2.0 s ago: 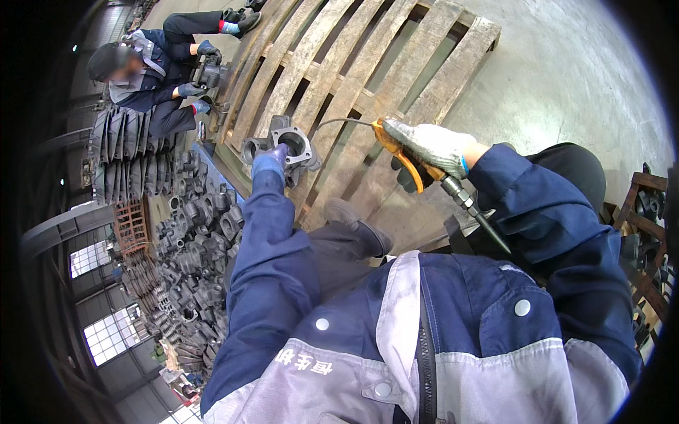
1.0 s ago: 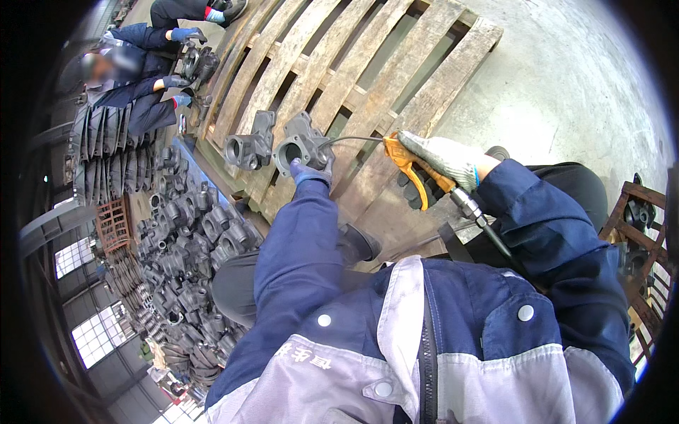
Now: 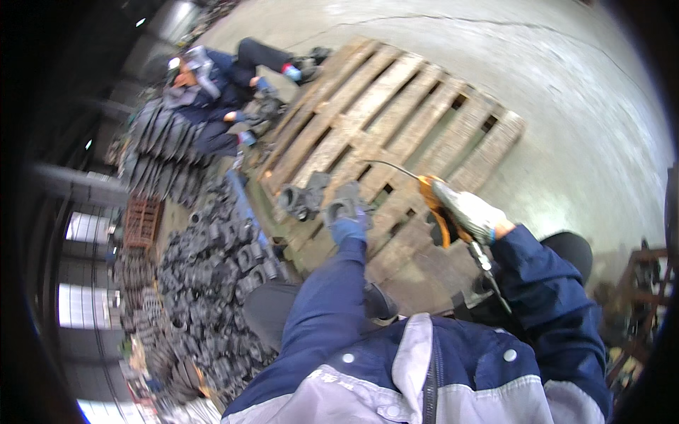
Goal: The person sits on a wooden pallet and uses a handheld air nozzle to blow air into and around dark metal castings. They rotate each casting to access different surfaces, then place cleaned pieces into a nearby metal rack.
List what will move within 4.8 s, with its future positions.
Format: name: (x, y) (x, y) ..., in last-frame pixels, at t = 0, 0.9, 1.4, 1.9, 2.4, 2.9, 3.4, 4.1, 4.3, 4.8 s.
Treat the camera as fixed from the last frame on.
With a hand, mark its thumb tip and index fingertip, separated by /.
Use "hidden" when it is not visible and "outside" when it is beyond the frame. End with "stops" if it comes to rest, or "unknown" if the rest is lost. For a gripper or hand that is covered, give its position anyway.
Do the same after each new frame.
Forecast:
orange air blow gun: (440, 208) (420, 181) (445, 143) (428, 181) (416, 215) (421, 215) (412, 229) (390, 237) (387, 235) (383, 233)
dark metal flanged casting: (348, 206) (416, 174) (460, 148) stops
dark metal flanged casting: (303, 197) (303, 197) (303, 197) (303, 197) (300, 196) (302, 195) (317, 226) stops
left hand: (360, 208)/(344, 214) (433, 163)/(425, 162) (377, 111)/(371, 113) (250, 176)/(244, 178) (292, 213)/(284, 199) (303, 205)/(295, 206) (314, 222)/(306, 230) (274, 188)/(271, 188) (269, 194)/(271, 194) (271, 199)/(273, 201)
right hand: (435, 184)/(443, 226) (422, 181)/(413, 213) (454, 119)/(427, 146) (434, 154)/(417, 180) (414, 197)/(412, 223) (418, 200)/(415, 221) (405, 209)/(410, 238) (373, 211)/(378, 237) (372, 210)/(377, 238) (369, 208)/(368, 230)

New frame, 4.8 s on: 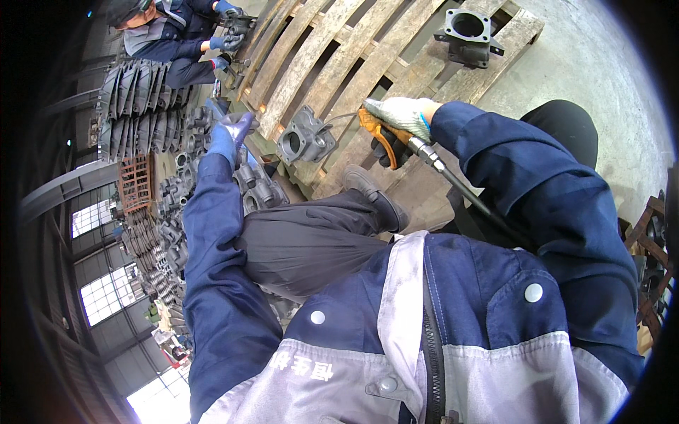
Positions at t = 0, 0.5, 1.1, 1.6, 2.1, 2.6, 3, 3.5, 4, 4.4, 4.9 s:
orange air blow gun: (385, 130) (384, 133) (397, 142) (396, 162) (401, 159) (407, 158) (408, 155) (410, 155) (410, 154) (410, 152) (408, 147)
left hand: (249, 114)/(252, 116) (250, 110)/(253, 112) (252, 110)/(254, 112) (259, 112)/(263, 117) (262, 114)/(262, 119) (265, 114)/(267, 118) (264, 115)/(268, 118) (264, 116)/(267, 122) (264, 116)/(267, 122) (264, 117)/(267, 122) (263, 117)/(261, 118)
right hand: (365, 101)/(367, 128) (361, 104)/(371, 137) (372, 113)/(389, 148) (385, 156)/(402, 177) (386, 168)/(412, 172) (389, 170)/(420, 170) (390, 169)/(420, 171) (392, 167)/(422, 169) stops

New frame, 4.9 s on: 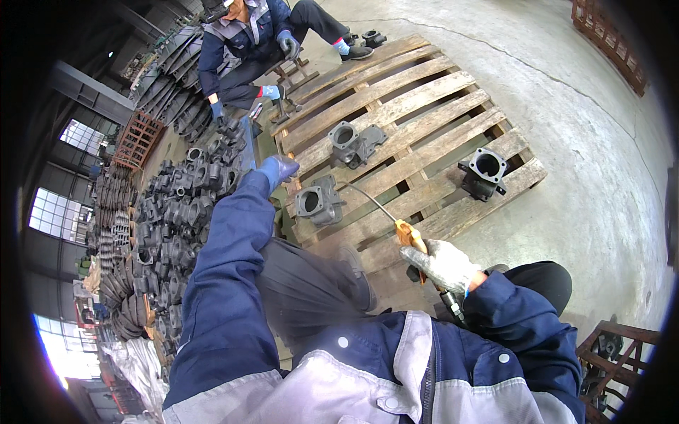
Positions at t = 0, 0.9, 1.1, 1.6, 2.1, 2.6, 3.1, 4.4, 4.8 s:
orange air blow gun: (415, 245) (415, 192) (419, 191) (434, 181) (432, 196) (426, 211) (422, 211) (416, 205) (415, 206)
dark metal flanged casting: (318, 201) (320, 201) (319, 202) (306, 205) (323, 199) (328, 196) (324, 197) (333, 195) (333, 194)
left hand: (298, 166)/(293, 166) (313, 202)/(327, 215) (311, 206)/(321, 205) (292, 200)/(300, 201) (311, 194)/(303, 194) (318, 192)/(308, 188) (313, 193)/(302, 185) (324, 190)/(316, 183) (324, 190)/(314, 182)
right hand: (401, 251)/(416, 264) (407, 189)/(401, 206) (410, 185)/(406, 208) (424, 174)/(422, 205) (426, 183)/(421, 210) (426, 187)/(416, 213) (422, 186)/(413, 214) (419, 183)/(404, 202) (416, 183)/(402, 203)

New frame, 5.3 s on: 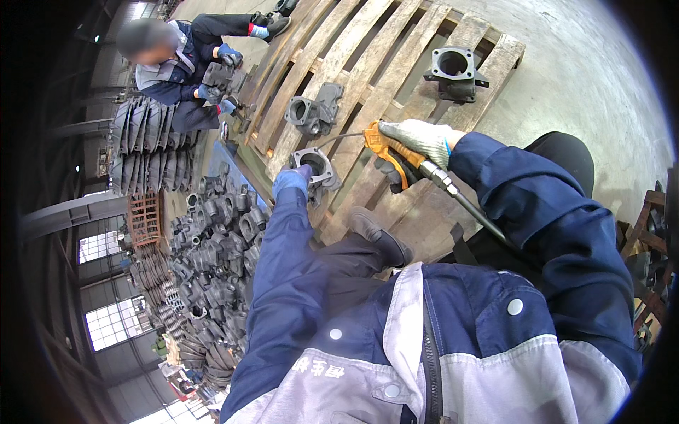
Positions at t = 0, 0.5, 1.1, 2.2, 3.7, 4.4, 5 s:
orange air blow gun: (390, 147) (389, 148) (389, 145) (422, 154) (425, 168) (421, 167) (418, 150)
right hand: (380, 124)/(378, 153) (378, 124)/(379, 152) (380, 119)/(380, 153) (414, 126)/(406, 156) (417, 141)/(412, 173) (413, 141)/(409, 169) (404, 128)/(409, 160)

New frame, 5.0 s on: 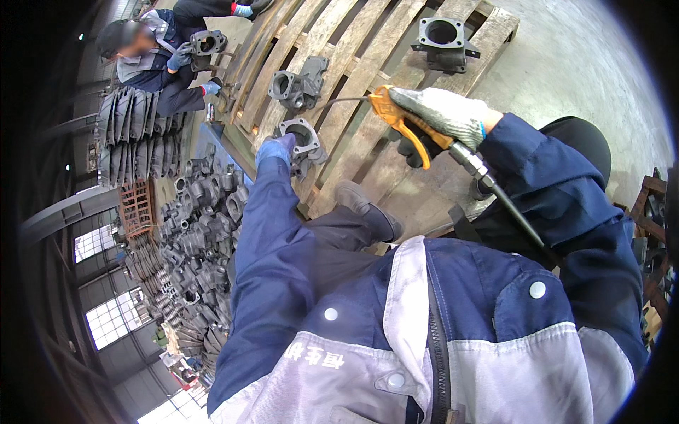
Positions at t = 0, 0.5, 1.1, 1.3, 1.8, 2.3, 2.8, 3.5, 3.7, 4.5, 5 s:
orange air blow gun: (403, 117) (386, 114) (366, 120) (364, 121) (376, 113) (399, 123) (393, 141) (406, 135) (404, 137) (387, 141) (407, 149)
dark metal flanged casting: (302, 143) (302, 143) (303, 143) (303, 144) (302, 144) (301, 145) (303, 145) (300, 147) (297, 151) (315, 157) (324, 154)
left hand: (291, 143)/(279, 145) (291, 141)/(279, 144) (291, 139)/(282, 145) (290, 141)/(279, 144) (290, 140)/(279, 145) (291, 141)/(283, 146) (292, 142)/(280, 146) (290, 144)/(281, 149) (278, 149)/(277, 156) (304, 156)/(316, 155) (313, 161)/(318, 164)
right hand: (388, 93)/(394, 128) (375, 86)/(377, 126) (349, 92)/(362, 128) (350, 95)/(363, 132) (358, 91)/(369, 125) (388, 96)/(392, 131) (381, 116)/(390, 154) (395, 112)/(393, 142) (392, 113)/(400, 146) (371, 121)/(382, 150) (394, 127)/(403, 158)

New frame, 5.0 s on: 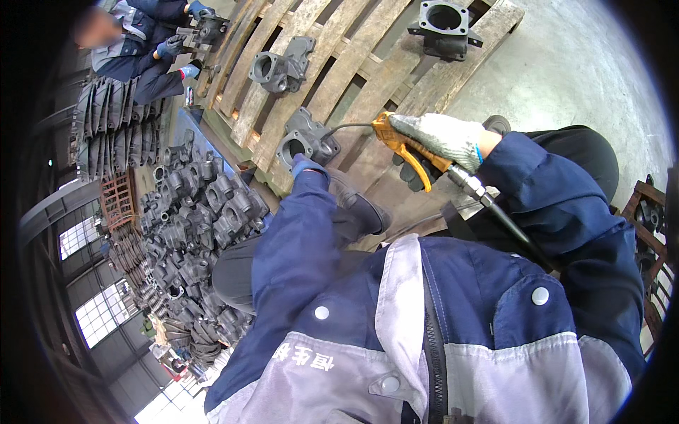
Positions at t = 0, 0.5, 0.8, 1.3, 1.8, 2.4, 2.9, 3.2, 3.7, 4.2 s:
orange air blow gun: (403, 142) (384, 107) (375, 104) (391, 63) (397, 39) (351, 113) (325, 143) (325, 143) (314, 146) (310, 144)
dark metal flanged casting: (308, 141) (309, 140) (309, 139) (364, 123) (380, 80) stops
left hand: (296, 148)/(301, 150) (311, 134)/(295, 146) (314, 136)/(303, 151) (376, 106)/(365, 111) (297, 35)/(285, 42) (275, 63)/(308, 82) (255, 88)/(268, 96) (254, 88)/(266, 91) (245, 88)/(259, 95) (229, 78)/(244, 91)
right hand: (390, 118)/(398, 152) (369, 94)/(391, 131) (368, 102)/(386, 129) (387, 59)/(393, 94) (392, 12)/(382, 46) (339, 117)/(355, 130) (364, 116)/(358, 136) (410, 176)/(420, 171) (404, 167)/(414, 154) (388, 126)/(388, 100)

